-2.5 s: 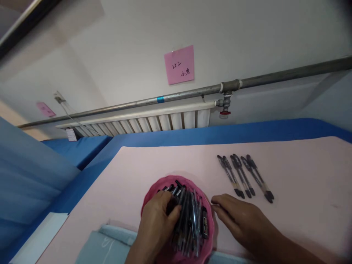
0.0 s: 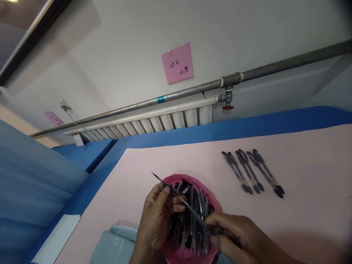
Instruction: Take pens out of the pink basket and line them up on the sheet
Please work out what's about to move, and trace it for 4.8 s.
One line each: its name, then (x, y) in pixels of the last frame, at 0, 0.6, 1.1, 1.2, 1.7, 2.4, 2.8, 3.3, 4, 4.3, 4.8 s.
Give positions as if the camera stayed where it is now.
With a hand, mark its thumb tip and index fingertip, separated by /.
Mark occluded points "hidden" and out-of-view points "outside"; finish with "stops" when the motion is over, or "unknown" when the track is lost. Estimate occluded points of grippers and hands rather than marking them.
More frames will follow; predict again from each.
clear pen barrel with dark grip: (200, 220) (200, 223) (200, 223) (200, 223) (200, 224) (212, 204) (219, 201) (217, 200) (213, 206) (223, 201) (229, 200)
thin black ink refill: (168, 187) (170, 189) (169, 188) (169, 188) (170, 188) (206, 184) hidden hidden hidden hidden hidden
left hand: (171, 186)/(169, 189) (172, 187)/(171, 190) (172, 187)/(172, 190) (172, 187)/(172, 191) (172, 187)/(172, 192) (168, 185)/(169, 191) (180, 200)/(179, 203) (194, 228)/(200, 225) (190, 210)/(186, 205) (195, 213)/(190, 208) (198, 211)/(193, 208)
right hand: (211, 236)/(209, 243) (213, 240)/(210, 245) (213, 241)/(210, 246) (213, 241)/(210, 247) (216, 244)/(213, 248) (213, 213)/(208, 213) (217, 204)/(217, 209) (216, 205)/(213, 206) (214, 214)/(213, 217) (218, 204)/(219, 206) (223, 201)/(221, 199)

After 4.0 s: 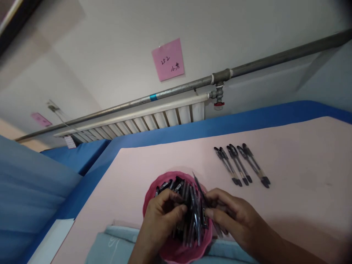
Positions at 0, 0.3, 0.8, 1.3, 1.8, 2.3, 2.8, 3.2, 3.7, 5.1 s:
clear pen barrel with dark grip: (204, 200) (213, 194) (219, 194) (219, 194) (219, 194) (219, 192) (219, 192) (220, 192) (219, 192) (218, 185)
small black pen end plug: hidden hidden (193, 206) (194, 208) (193, 207) (195, 207) (196, 208) (197, 209) (199, 210) (208, 207)
left hand: (183, 206)/(180, 201) (188, 208)/(182, 204) (190, 206)/(186, 203) (193, 211)/(188, 208) (193, 209)/(187, 206) (194, 210)/(189, 207) (197, 212)/(190, 208) (200, 213)/(192, 209) (201, 213)/(193, 209) (157, 184)/(158, 188)
right hand: (205, 208)/(205, 211) (209, 198)/(210, 200) (213, 195)/(211, 193) (215, 196)/(213, 194) (211, 193)/(211, 196) (210, 195)/(206, 194) (208, 195)/(205, 195) (208, 199)/(205, 198) (206, 200)/(202, 198) (209, 188)/(214, 199)

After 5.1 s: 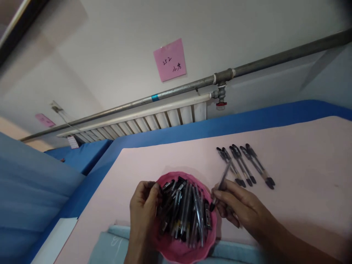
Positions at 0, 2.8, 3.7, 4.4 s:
clear pen barrel with dark grip: (221, 186) (196, 219) (214, 185) (213, 185)
small black pen end plug: (212, 208) hidden (218, 210) (218, 210)
left hand: (160, 184)/(160, 189) (181, 203)/(180, 198) (160, 190)/(162, 186) (162, 193)/(167, 191)
right hand: (213, 188)/(217, 200) (204, 231)/(206, 239) (209, 189)/(214, 198) (209, 189)/(216, 197)

